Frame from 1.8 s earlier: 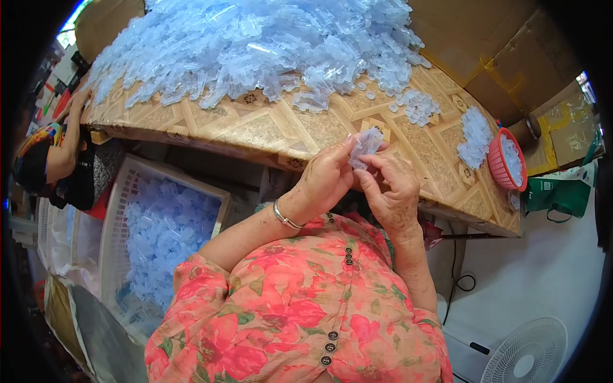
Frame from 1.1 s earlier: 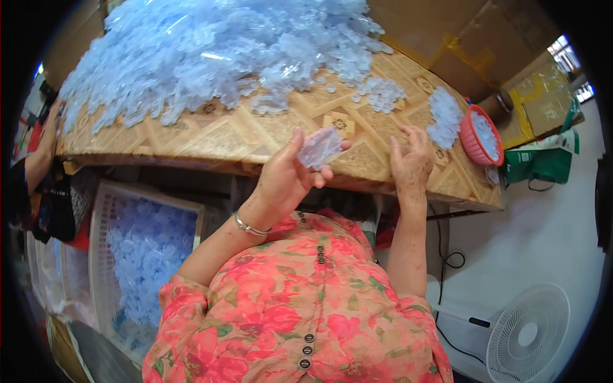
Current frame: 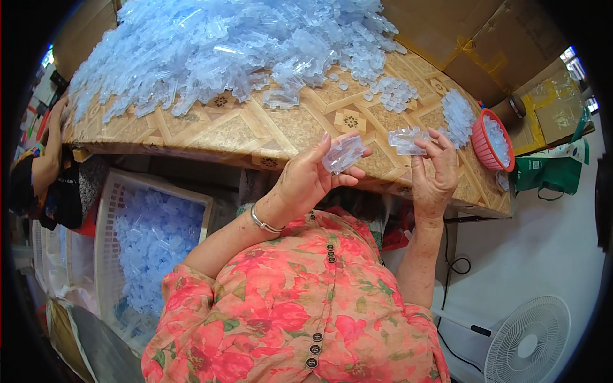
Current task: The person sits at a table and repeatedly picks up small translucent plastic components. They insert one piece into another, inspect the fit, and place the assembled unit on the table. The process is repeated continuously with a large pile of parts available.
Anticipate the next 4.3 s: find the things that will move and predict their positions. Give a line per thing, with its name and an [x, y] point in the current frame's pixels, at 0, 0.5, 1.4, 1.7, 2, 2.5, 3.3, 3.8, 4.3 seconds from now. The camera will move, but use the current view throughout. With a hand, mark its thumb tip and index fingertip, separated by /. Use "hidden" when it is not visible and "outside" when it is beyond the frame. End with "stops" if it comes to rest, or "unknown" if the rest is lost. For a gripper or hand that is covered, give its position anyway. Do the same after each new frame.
translucent blue plastic shell: [343, 153] [332, 152] [357, 172] [358, 171] [357, 172] [351, 174] [350, 174] [349, 174] [351, 163]
translucent plastic cover with round hole: [408, 142] [339, 145] [363, 167] [362, 170] [361, 171] [353, 173] [353, 171] [351, 171] [352, 161]
left hand: [321, 130]/[355, 134] [320, 130]/[347, 124] [354, 178]/[368, 127] [353, 185]/[368, 131] [351, 185]/[369, 133] [347, 178]/[372, 138] [344, 174]/[374, 138] [343, 169]/[372, 137] [353, 184]/[358, 123]
right hand: [415, 153]/[417, 140] [338, 194]/[334, 176] [342, 190]/[380, 147] [341, 192]/[377, 148] [338, 192]/[376, 148] [333, 193]/[371, 151] [326, 195]/[369, 153] [326, 192]/[367, 154] [334, 184]/[362, 140]

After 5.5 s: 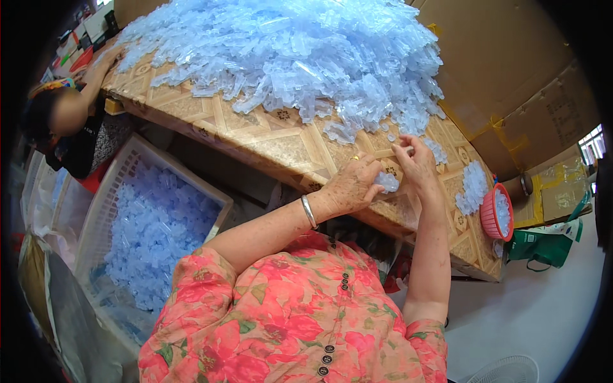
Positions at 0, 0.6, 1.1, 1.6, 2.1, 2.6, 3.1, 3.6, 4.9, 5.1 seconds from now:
translucent blue plastic shell: [386, 182] [385, 181] [383, 180] [378, 178] [395, 188] [396, 189] [396, 189] [394, 190] [280, 172] hidden
translucent plastic cover with round hole: [388, 181] [387, 180] [385, 179] [379, 177] [395, 188] [396, 189] [396, 189] [394, 190] [282, 172] hidden
small round plastic cap: [396, 146] [411, 193] [390, 187] [384, 177] hidden hidden hidden hidden hidden hidden
left hand: [379, 188]/[381, 173] [380, 187]/[381, 172] [379, 188]/[381, 173] [379, 187]/[382, 173] [385, 196]/[388, 178] [387, 197]/[391, 181] [388, 199]/[393, 182] [386, 197]/[389, 184] [273, 180]/[275, 166] [147, 183]/[143, 160]
right hand: [392, 147]/[399, 138] [410, 195]/[409, 190] [393, 187]/[396, 177] [387, 180]/[389, 171] [399, 184]/[394, 179] [400, 182]/[396, 181] [398, 181]/[396, 180] [397, 184]/[395, 183] [398, 183]/[389, 183] [391, 179]/[383, 180]

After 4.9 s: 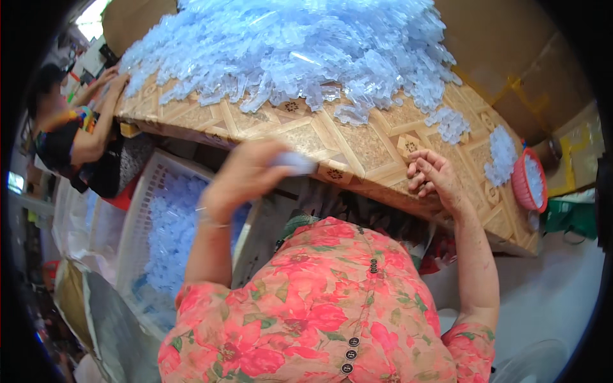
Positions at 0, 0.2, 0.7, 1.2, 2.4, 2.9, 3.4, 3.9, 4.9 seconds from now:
translucent blue plastic shell: hidden hidden [349, 117] [387, 154] [419, 153] [401, 136] [418, 164] [428, 180] hidden
clear oblong plastic piece: [351, 115] [351, 115] [351, 115] [351, 115] [351, 115] [351, 115] [351, 115] [351, 115] [383, 122]
left hand: [289, 173]/[289, 159] [169, 197]/[162, 176] [346, 133]/[344, 111] [377, 165]/[374, 154] [412, 159]/[419, 140] [395, 142]/[399, 127] [404, 169]/[411, 152] [416, 182]/[425, 162] [375, 137]/[377, 116]
right hand: [417, 157]/[410, 158] [410, 154]/[403, 156] [409, 159]/[404, 156] [402, 165]/[403, 148] [406, 173]/[438, 147] [412, 169]/[415, 155] [412, 183]/[434, 149] [441, 185]/[440, 176] [399, 148]/[399, 134]

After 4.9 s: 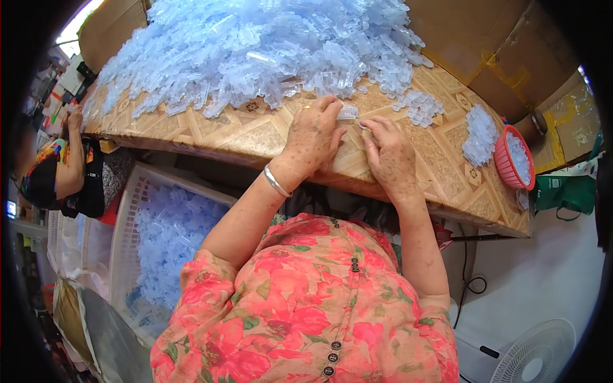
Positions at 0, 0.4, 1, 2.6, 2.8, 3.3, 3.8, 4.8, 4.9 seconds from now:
translucent blue plastic shell: hidden hidden [375, 136] [336, 105] [352, 139] [373, 154] [376, 156] [384, 153] [383, 149]
translucent plastic cover with round hole: hidden hidden hidden hidden hidden hidden hidden [472, 153] [456, 149]
left hand: [341, 128]/[341, 107] [337, 117]/[343, 98] [367, 148]/[371, 120] [331, 117]/[333, 87] [340, 147]/[360, 114] [352, 162]/[369, 130] [366, 159]/[371, 125] [371, 134]/[393, 138] [365, 131]/[389, 133]
right hand: [367, 138]/[366, 122] [381, 144]/[385, 128] [378, 156]/[389, 129] [418, 155]/[424, 135] [381, 161]/[386, 138] [383, 164]/[387, 142] [381, 172]/[391, 149] [473, 152]/[476, 147] [454, 164]/[456, 157]

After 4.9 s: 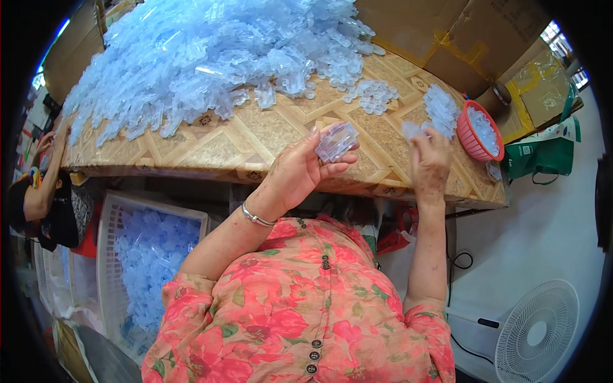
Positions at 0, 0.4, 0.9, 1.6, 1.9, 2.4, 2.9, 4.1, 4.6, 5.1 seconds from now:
translucent blue plastic shell: [336, 142] [340, 145] [335, 147] [347, 163] [352, 165] [358, 167] [362, 170] stops
translucent plastic cover with round hole: [415, 131] [377, 141] [383, 154] [357, 152] [358, 157] [362, 162] [366, 165] [362, 169] stops
left hand: [314, 127]/[341, 126] [323, 135]/[346, 130] [319, 136]/[341, 133] [339, 155]/[352, 135] [344, 158]/[357, 135] [353, 168]/[365, 140] [368, 199]/[371, 140] [353, 171]/[367, 147] [356, 191]/[371, 146] [352, 179]/[371, 149]
right hand: [414, 146]/[415, 139] [391, 158]/[384, 128] [391, 174]/[375, 133] [354, 177]/[366, 130] [349, 185]/[368, 134] [345, 188]/[372, 137] [342, 183]/[377, 139] [338, 193]/[376, 142] stops

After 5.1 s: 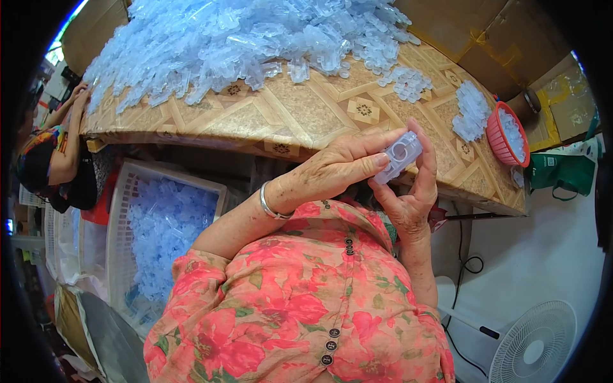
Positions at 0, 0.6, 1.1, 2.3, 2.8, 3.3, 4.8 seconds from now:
translucent blue plastic shell: [397, 158] [396, 155] [398, 152] [394, 156] [380, 141] [380, 136] [382, 136]
translucent plastic cover with round hole: [400, 154] [399, 152] [401, 149] [398, 153] [381, 140] [382, 135] [384, 135]
left hand: [386, 161]/[406, 133] [387, 159]/[406, 130] [394, 176]/[407, 125] [391, 175]/[405, 127] [370, 147]/[382, 128] [374, 142]/[375, 127] [378, 144]/[379, 125]
right hand: [369, 178]/[417, 128] [370, 176]/[415, 127] [369, 172]/[419, 124] [374, 167]/[417, 129] [389, 150]/[390, 129] [402, 116]/[406, 100] [418, 139]/[420, 133]

